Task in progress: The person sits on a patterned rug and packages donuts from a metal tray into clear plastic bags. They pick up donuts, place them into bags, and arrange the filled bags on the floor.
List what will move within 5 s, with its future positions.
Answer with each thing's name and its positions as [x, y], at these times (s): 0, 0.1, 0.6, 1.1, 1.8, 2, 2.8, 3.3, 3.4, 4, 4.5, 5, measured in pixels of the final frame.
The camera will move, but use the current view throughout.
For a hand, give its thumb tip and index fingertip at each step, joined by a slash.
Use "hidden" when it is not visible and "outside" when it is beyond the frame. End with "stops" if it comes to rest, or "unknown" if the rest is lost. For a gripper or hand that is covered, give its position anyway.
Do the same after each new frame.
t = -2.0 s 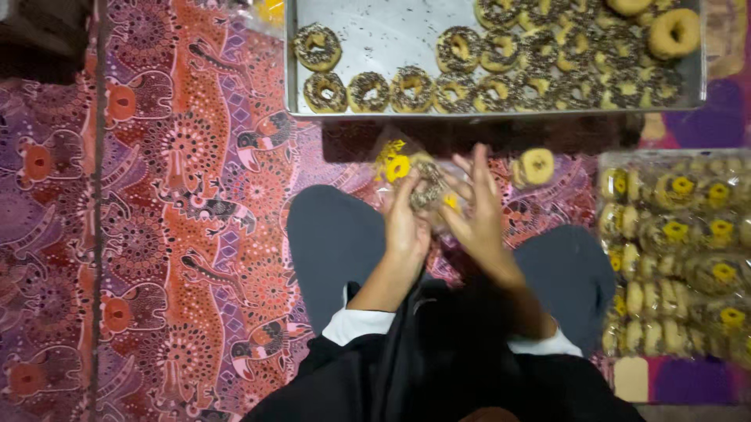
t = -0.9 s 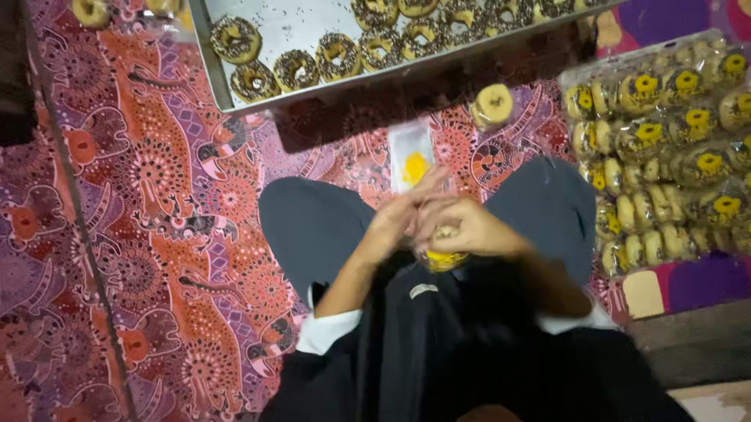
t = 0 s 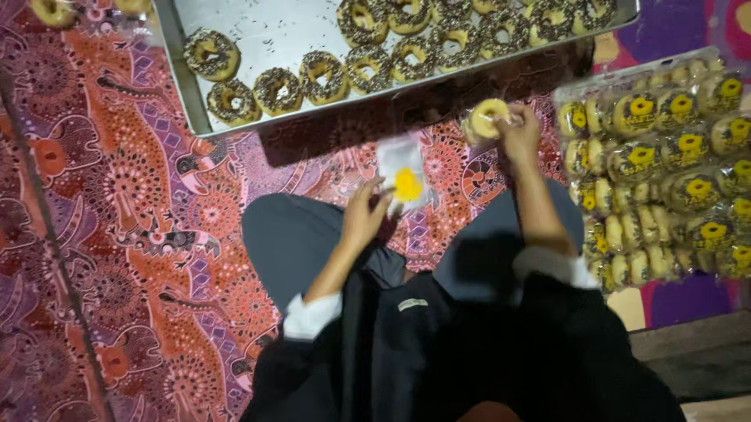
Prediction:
chocolate sprinkle donut: [489, 117] [502, 113] [513, 124] stops
chocolate sprinkle donut: hidden hidden hidden outside [452, 202] [439, 182] [450, 303] [431, 292] [418, 297] [415, 205] [530, 124] [530, 124]
clear plastic bag with yellow logo: [402, 176] [402, 176] [420, 175] [370, 159] [433, 167] [444, 199] [453, 323] [431, 308] [417, 310] [418, 207] hidden hidden
clear plastic bag with yellow logo: hidden hidden hidden [413, 172] [413, 172] [413, 172] [413, 172] [413, 172] [413, 172] [413, 172] [419, 193] [416, 188]
left hand: [392, 199]/[384, 179] [401, 188]/[391, 160] [410, 179]/[384, 132] [352, 149]/[376, 141] [448, 180]/[439, 151] [456, 206]/[452, 179] [441, 278]/[444, 274] [403, 268]/[439, 253] [382, 243]/[405, 237] [387, 266]/[375, 238] [405, 193]/[394, 144] [404, 186]/[392, 135]
right hand: [505, 111]/[516, 97] [504, 106]/[513, 91] [414, 171]/[416, 169] outside [478, 210]/[469, 179] [471, 227]/[493, 202] [478, 283]/[476, 267] [425, 286]/[418, 271] [418, 253]/[409, 247] [435, 201]/[433, 188] [402, 161]/[404, 156] [405, 167]/[412, 162]

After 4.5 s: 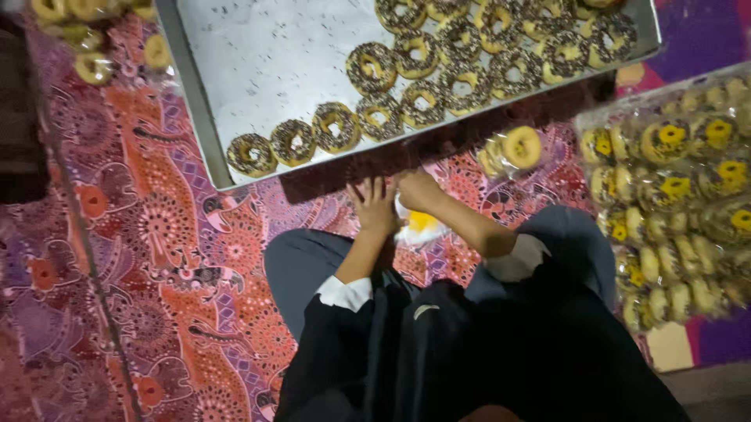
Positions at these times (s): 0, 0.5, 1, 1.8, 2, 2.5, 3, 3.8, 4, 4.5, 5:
chocolate sprinkle donut: [500, 154] [500, 154] [500, 154] [500, 154] [500, 154] [500, 154] [500, 154] [500, 154] [500, 154] [500, 154] [516, 150]
chocolate sprinkle donut: [522, 147] [522, 147] [522, 147] [522, 147] [522, 147] [522, 147] [522, 147] [522, 147] [544, 185] [613, 307] hidden
chocolate sprinkle donut: outside outside outside [449, 230] [437, 198] [478, 317] [444, 328] [489, 173] [511, 154] [604, 323] hidden
clear plastic bag with yellow logo: [420, 220] [417, 215] [374, 209] [433, 194] [445, 223] [481, 331] [446, 336] [492, 176] [516, 155] [616, 325] hidden
left hand: [405, 222]/[391, 175] [403, 215]/[388, 168] [350, 195]/[366, 187] [441, 218]/[440, 190] [448, 235]/[451, 216] [458, 310]/[464, 298] [431, 311]/[456, 298] [474, 206]/[465, 189] [512, 174]/[494, 165] [589, 296]/[601, 306] [518, 156]/[491, 137]
right hand: [400, 191]/[402, 186] [404, 197]/[411, 191] [547, 29]/[572, 19] [477, 236]/[458, 212] [474, 268]/[495, 225] [486, 323]/[486, 308] [449, 333]/[439, 314] [503, 190]/[511, 173] [533, 167]/[532, 152] [645, 335]/[629, 273] [710, 232]/[697, 246]

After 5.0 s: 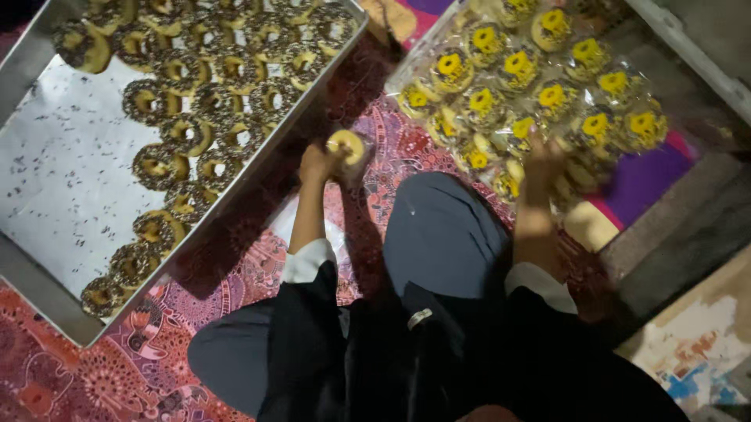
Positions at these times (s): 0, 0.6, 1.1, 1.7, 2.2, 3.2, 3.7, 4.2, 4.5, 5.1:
chocolate sprinkle donut: [345, 148] [462, 285] [556, 183] hidden hidden hidden hidden hidden hidden hidden
chocolate sprinkle donut: hidden hidden hidden hidden hidden [129, 247] [129, 247] [93, 238] [100, 269] [248, 342]
chocolate sprinkle donut: hidden hidden hidden hidden hidden [129, 179] [116, 186] [55, 196] stops
clear plastic bag with yellow logo: [303, 245] [303, 245] [303, 245] [303, 245] [289, 243] [238, 284] [228, 340] [235, 330] [179, 326] [221, 320]
left hand: [349, 153]/[322, 148] [436, 270]/[466, 268] [326, 292]/[338, 282] [252, 305]/[259, 292] [267, 254]/[245, 243] [219, 304]/[234, 280] [197, 357]/[203, 337] [196, 345]/[207, 324] [155, 363]/[165, 331] [223, 345]/[216, 325]
right hand: [530, 123]/[532, 139] [468, 252]/[453, 231] [578, 169]/[589, 167] [441, 176]/[443, 165] [268, 234]/[263, 227] [249, 370]/[228, 362] [141, 189]/[139, 154] [138, 252]/[66, 211] [130, 291]/[65, 225] [269, 371]/[235, 320]

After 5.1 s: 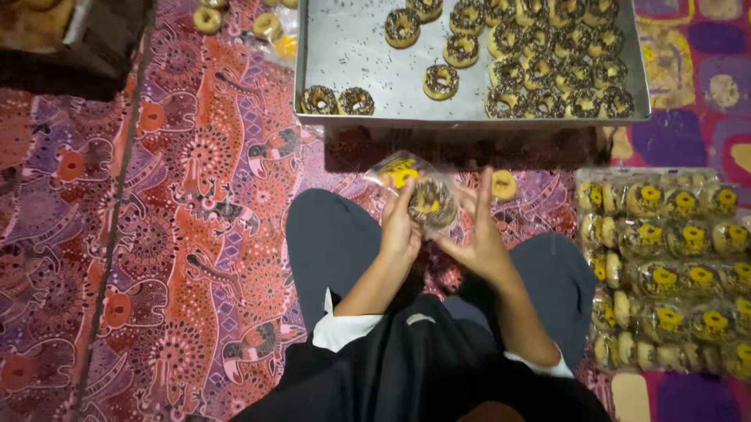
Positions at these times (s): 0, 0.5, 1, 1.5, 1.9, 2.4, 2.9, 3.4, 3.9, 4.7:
chocolate sprinkle donut: [432, 203] [450, 245] [455, 312] [400, 288] [314, 243] [505, 197] [508, 203] stops
chocolate sprinkle donut: [401, 27] [401, 27] [401, 27] [401, 27] [401, 27] [401, 27] [401, 27] [401, 27] [412, 105] [444, 214]
clear plastic bag with yellow logo: [408, 182] [446, 241] [453, 310] [402, 294] [312, 249] [505, 203] hidden hidden hidden hidden
clear plastic bag with yellow logo: [432, 208] [432, 208] [432, 208] [432, 208] [432, 208] [432, 208] [431, 227] [360, 197] [350, 175] [427, 195]
left hand: [409, 192]/[404, 181] [455, 244]/[435, 217] [453, 287]/[457, 274] [381, 244]/[406, 237] [300, 263]/[301, 265] [429, 227]/[418, 192] [426, 231]/[414, 189] [338, 183]/[356, 178] [323, 166]/[346, 159] [422, 199]/[438, 190]
right hand: [435, 229]/[494, 169] [461, 236]/[460, 229] [473, 278]/[474, 257] [391, 287]/[393, 270] [343, 253]/[344, 251] [501, 191]/[510, 182] [420, 206]/[426, 203] [394, 174]/[389, 159] [403, 123]/[447, 54] [446, 230]/[510, 189]

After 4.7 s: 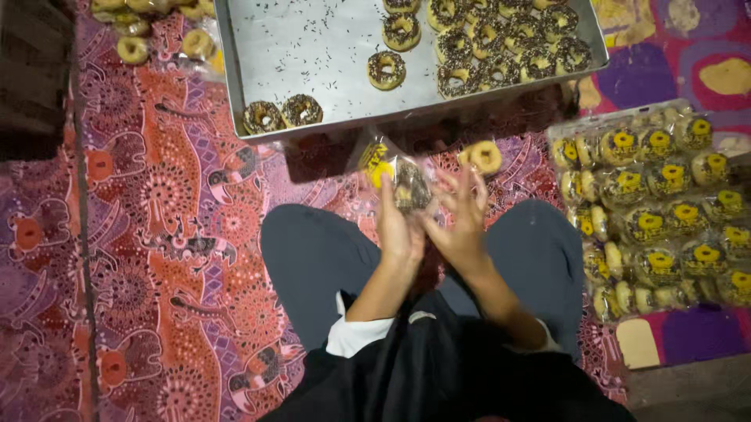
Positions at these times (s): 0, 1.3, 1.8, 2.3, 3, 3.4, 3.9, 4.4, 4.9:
chocolate sprinkle donut: [408, 188] [399, 277] [322, 269] [493, 152] stops
chocolate sprinkle donut: [400, 32] [400, 32] [400, 32] [400, 32] [400, 32] [402, 19] [387, 176] [439, 246] [430, 312]
clear plastic bag with yellow logo: [387, 171] [396, 277] [322, 268] hidden hidden hidden hidden hidden hidden
clear plastic bag with yellow logo: [411, 189] [411, 189] [411, 189] [411, 189] [380, 167] [322, 153] [361, 156] [443, 246] [435, 311]
left hand: [383, 176]/[399, 162] [365, 231]/[383, 226] [320, 290]/[317, 281] [402, 198]/[395, 157] [353, 159]/[355, 153] [298, 154]/[323, 142] [361, 165]/[357, 152] [415, 234]/[412, 219] [435, 268]/[442, 270]
right hand: [414, 203]/[466, 151] [402, 235]/[394, 230] [343, 271]/[346, 260] [439, 157]/[440, 146] [403, 191]/[390, 177] [407, 45]/outside [394, 187]/[424, 122] [445, 227]/[442, 217] [478, 254]/[484, 239]

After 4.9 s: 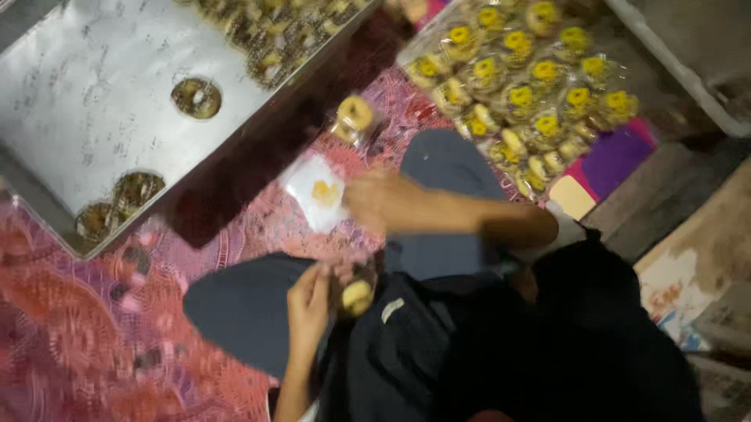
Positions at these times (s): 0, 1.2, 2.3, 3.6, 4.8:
chocolate sprinkle donut: [349, 100] [349, 100] [349, 100] [458, 174] hidden
chocolate sprinkle donut: [354, 114] [354, 114] [323, 175] hidden hidden
chocolate sprinkle donut: [356, 297] [237, 293] [345, 169] hidden hidden
clear plastic bag with yellow logo: [356, 297] [234, 294] [346, 168] hidden hidden
left hand: [329, 261]/[341, 256] [241, 312]/[236, 311] [311, 185]/[330, 164] [434, 148]/[449, 148] [286, 204]/[278, 195]
right hand: [353, 230]/[348, 213] [249, 270]/[252, 272] [386, 122]/[382, 78] [509, 168]/[499, 103] [394, 163]/[387, 146]

